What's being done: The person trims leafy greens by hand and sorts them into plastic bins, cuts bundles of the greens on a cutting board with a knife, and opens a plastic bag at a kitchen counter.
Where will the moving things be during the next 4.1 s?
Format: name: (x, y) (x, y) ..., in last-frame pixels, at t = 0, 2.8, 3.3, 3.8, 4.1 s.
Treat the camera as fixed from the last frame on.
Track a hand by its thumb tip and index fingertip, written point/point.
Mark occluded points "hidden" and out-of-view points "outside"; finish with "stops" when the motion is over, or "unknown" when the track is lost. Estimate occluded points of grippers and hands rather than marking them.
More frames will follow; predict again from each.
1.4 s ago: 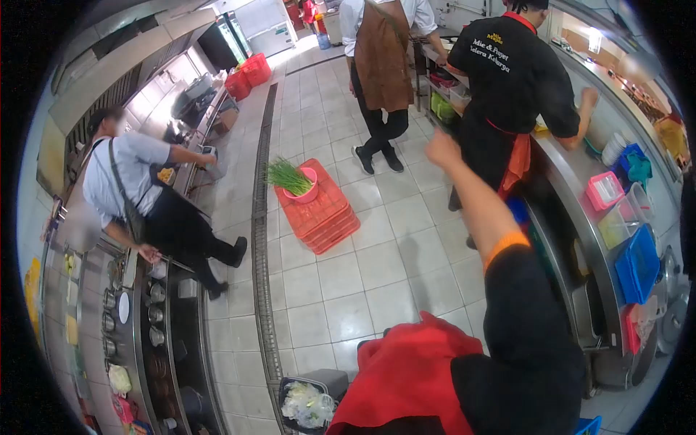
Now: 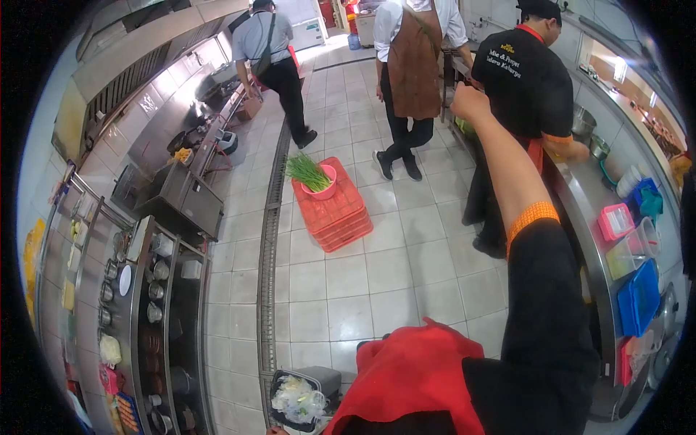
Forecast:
left hand: (275, 427)/(280, 430) (281, 407)/(283, 412) (279, 403)/(281, 408) stops
right hand: (457, 99)/(464, 89) (437, 320)/(440, 318) stops

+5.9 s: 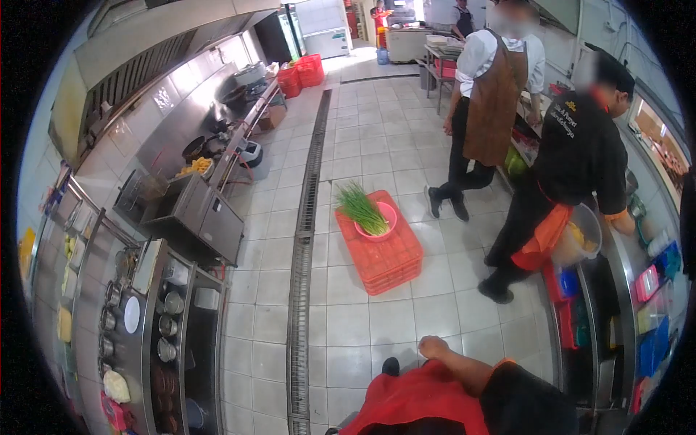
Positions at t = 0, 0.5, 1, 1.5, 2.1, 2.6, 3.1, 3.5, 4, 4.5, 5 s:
left hand: (335, 415)/(340, 421) (337, 392)/(337, 401) (386, 357)/(385, 358) (469, 369)/(466, 370) (503, 331)/(508, 333) (532, 361)/(531, 364) outside unknown
right hand: (423, 343)/(424, 345) (470, 372)/(471, 374) (479, 401)/(481, 402) (492, 421)/(488, 425) (479, 431)/(475, 432) (505, 425)/(497, 427) outside unknown

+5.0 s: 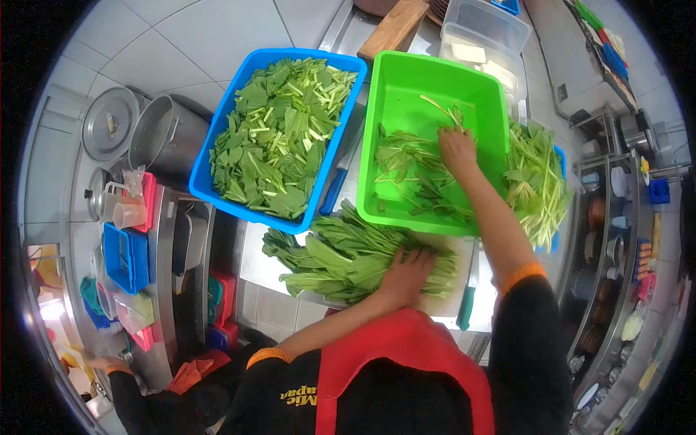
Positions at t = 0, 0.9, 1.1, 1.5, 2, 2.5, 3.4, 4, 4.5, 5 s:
leafy green sprig: (419, 154) (428, 263) (425, 274) (414, 283) (400, 283) (418, 290) hidden hidden hidden hidden
long-stemmed leafy green sprig: hidden hidden hidden (437, 211) (437, 211) (437, 211) (490, 248) (420, 250) (370, 250) (344, 255)
left hand: (422, 290)/(433, 250) (435, 305)/(451, 282) (434, 325)/(455, 298) (387, 314)/(410, 310) (383, 297)/(409, 293) (363, 271)/(376, 289) (515, 278)/(523, 277) (446, 264)/(458, 276) (382, 297)/(405, 296) (315, 290)/(339, 290)
right hand: (448, 139)/(446, 132) (462, 328)/(458, 323) (465, 333)/(458, 328) (463, 322)/(458, 315) (472, 310)/(463, 306) (466, 302)/(465, 302) (494, 314)/(485, 310) (548, 298)/(533, 291) (422, 318)/(417, 309) (389, 316)/(383, 308)

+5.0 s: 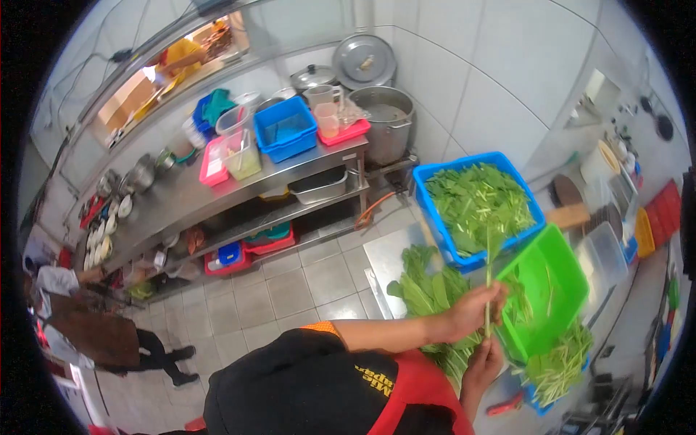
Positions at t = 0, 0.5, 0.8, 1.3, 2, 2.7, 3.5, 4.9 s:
long-stemmed leafy green sprig: (488, 288) (452, 275) (465, 298) (504, 297) (508, 298) (533, 351) (529, 356) (512, 341)
left hand: (495, 279)/(503, 289) (456, 266)/(461, 279) (482, 274)/(482, 283) (527, 290)/(529, 296) (524, 319)/(534, 323) (520, 389)/(528, 387) (537, 377)/(529, 385) (528, 355)/(525, 358)
right hand: (487, 336)/(480, 334) (465, 335)/(455, 349) (506, 349)/(493, 355) (577, 363)/(582, 365) (507, 355)/(508, 344) (521, 398)/(523, 388) (512, 402)/(523, 403) (559, 380)/(563, 376)

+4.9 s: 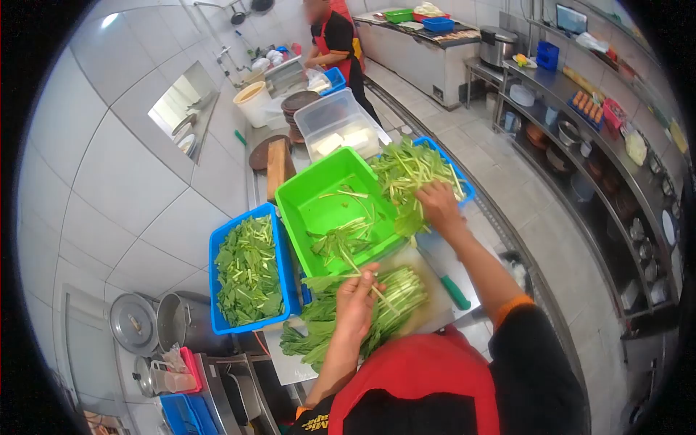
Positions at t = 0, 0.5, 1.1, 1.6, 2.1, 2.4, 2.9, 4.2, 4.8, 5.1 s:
long-stemmed leafy green sprig: (359, 274) (357, 265) (360, 269) (356, 270) (357, 282) (366, 316) hidden hidden hidden hidden
small bunch of green stalks: (346, 234) (346, 234) (346, 234) (346, 234) (346, 234) (346, 234) (346, 234) (303, 227) (271, 203) (253, 233)
left hand: (366, 268)/(375, 263) (369, 269)/(377, 262) (367, 269)/(375, 261) (365, 269)/(372, 263) (363, 274)/(364, 272) (370, 309)/(371, 311) (348, 299)/(335, 293) (402, 305)/(390, 270) (401, 300)/(386, 266) (344, 255)/(348, 238)
right hand: (423, 195)/(419, 191) (381, 270)/(377, 267) (387, 283)/(390, 282) (393, 289)/(395, 289) (397, 291)/(395, 287) (411, 311)/(410, 311) (407, 278)/(404, 276) (353, 223)/(346, 216) (343, 212)/(346, 207) (355, 243)/(353, 248)

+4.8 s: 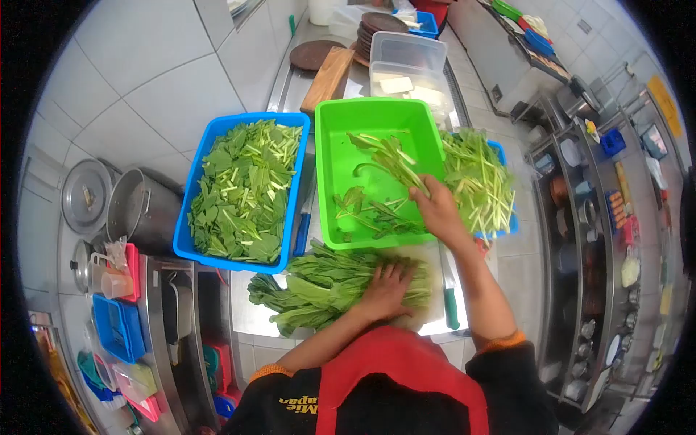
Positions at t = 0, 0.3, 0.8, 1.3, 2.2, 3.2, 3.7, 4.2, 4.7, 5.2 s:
small bunch of green stalks: (394, 163) (404, 227) (423, 262) (409, 264) (356, 267) (347, 272) (361, 287) (374, 288) (391, 290) (389, 270)
left hand: (411, 301)/(414, 260) (414, 259)/(418, 233) (430, 278)/(431, 255) (409, 266)/(412, 252) (325, 234)/(347, 241) (361, 261)/(366, 260) (399, 286)/(394, 275) (399, 288)/(403, 287) (412, 298)/(416, 294) (400, 282)/(401, 283)
right hand: (413, 187)/(415, 181) (433, 250)/(423, 251) (440, 288)/(436, 285) (495, 234)/(493, 232) (411, 313)/(417, 305) (462, 263)/(460, 263) (423, 287)/(427, 272) (411, 315)/(407, 311) (494, 211)/(504, 202) (458, 269)/(445, 274)

